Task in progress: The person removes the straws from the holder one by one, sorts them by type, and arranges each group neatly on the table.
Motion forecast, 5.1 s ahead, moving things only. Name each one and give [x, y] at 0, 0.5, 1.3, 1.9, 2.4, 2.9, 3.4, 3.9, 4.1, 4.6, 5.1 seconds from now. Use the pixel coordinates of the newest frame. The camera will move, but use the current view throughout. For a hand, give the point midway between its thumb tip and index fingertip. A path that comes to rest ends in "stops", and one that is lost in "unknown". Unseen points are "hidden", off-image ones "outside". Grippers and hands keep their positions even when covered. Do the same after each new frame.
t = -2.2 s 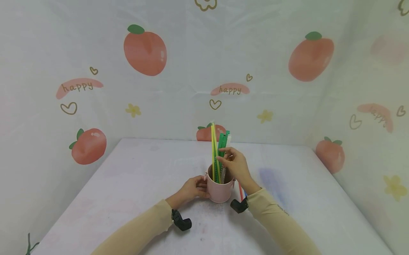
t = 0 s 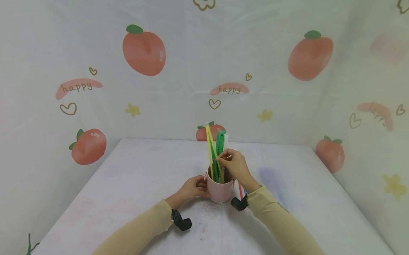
yellow wrapped straw: [216, 155] [217, 155] [219, 154] [227, 150] [237, 144] [254, 132] [263, 131] [259, 148] [257, 155] [253, 169] [250, 176]
right hand: [216, 160] [216, 160] [219, 159] [225, 151] [236, 142] [254, 129] [262, 130] [260, 144] [257, 150] [252, 160] [248, 166]

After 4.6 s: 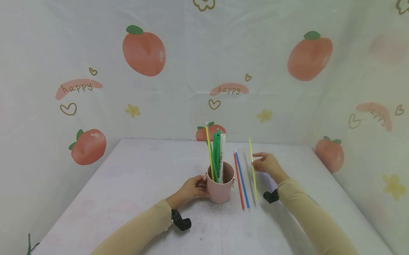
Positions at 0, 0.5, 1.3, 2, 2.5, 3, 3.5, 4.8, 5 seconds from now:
yellow wrapped straw: [253, 169] [250, 176] [248, 178] stops
right hand: [252, 161] [248, 166] [245, 171] stops

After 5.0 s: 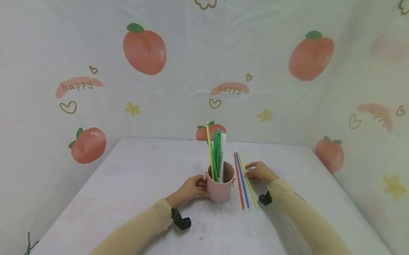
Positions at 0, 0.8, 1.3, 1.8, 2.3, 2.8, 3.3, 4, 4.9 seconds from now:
right hand: [245, 173] [247, 170] [241, 148] [229, 144] [221, 147] [213, 151] [211, 153] [209, 155] [209, 158]

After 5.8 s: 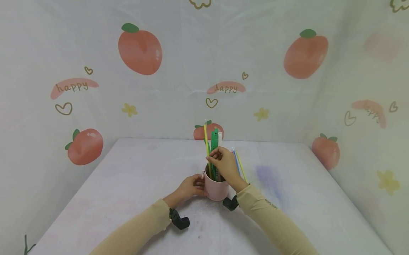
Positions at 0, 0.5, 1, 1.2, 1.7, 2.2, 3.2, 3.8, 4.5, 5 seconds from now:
yellow wrapped straw: [208, 152] [208, 151] [209, 151] [209, 151] [209, 151] [209, 151] [215, 149] [225, 141] [252, 125] [258, 131]
right hand: [207, 158] [207, 158] [207, 157] [207, 157] [208, 157] [207, 154] [212, 148] [224, 135] [251, 121] [257, 125]

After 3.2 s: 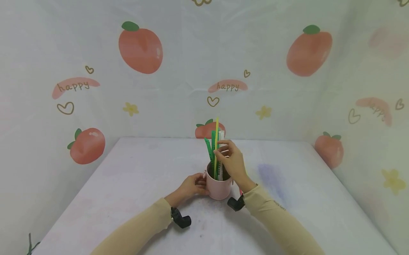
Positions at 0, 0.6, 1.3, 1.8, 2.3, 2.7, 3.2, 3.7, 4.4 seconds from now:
yellow wrapped straw: [216, 148] [226, 140] [254, 123] [260, 129] [257, 144] [255, 152] [253, 159] [252, 167] [252, 173]
right hand: [213, 147] [226, 135] [252, 120] [259, 124] [258, 134] [253, 142] [250, 150] [249, 158] [249, 163]

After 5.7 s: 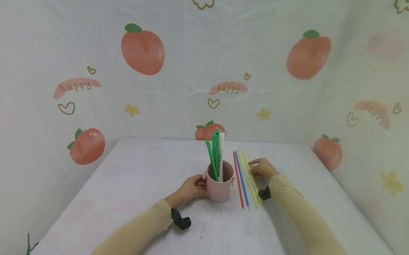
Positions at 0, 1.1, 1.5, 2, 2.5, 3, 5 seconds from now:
right hand: [249, 170] [248, 170] [249, 171] [249, 170] [248, 170] [248, 170] [245, 151]

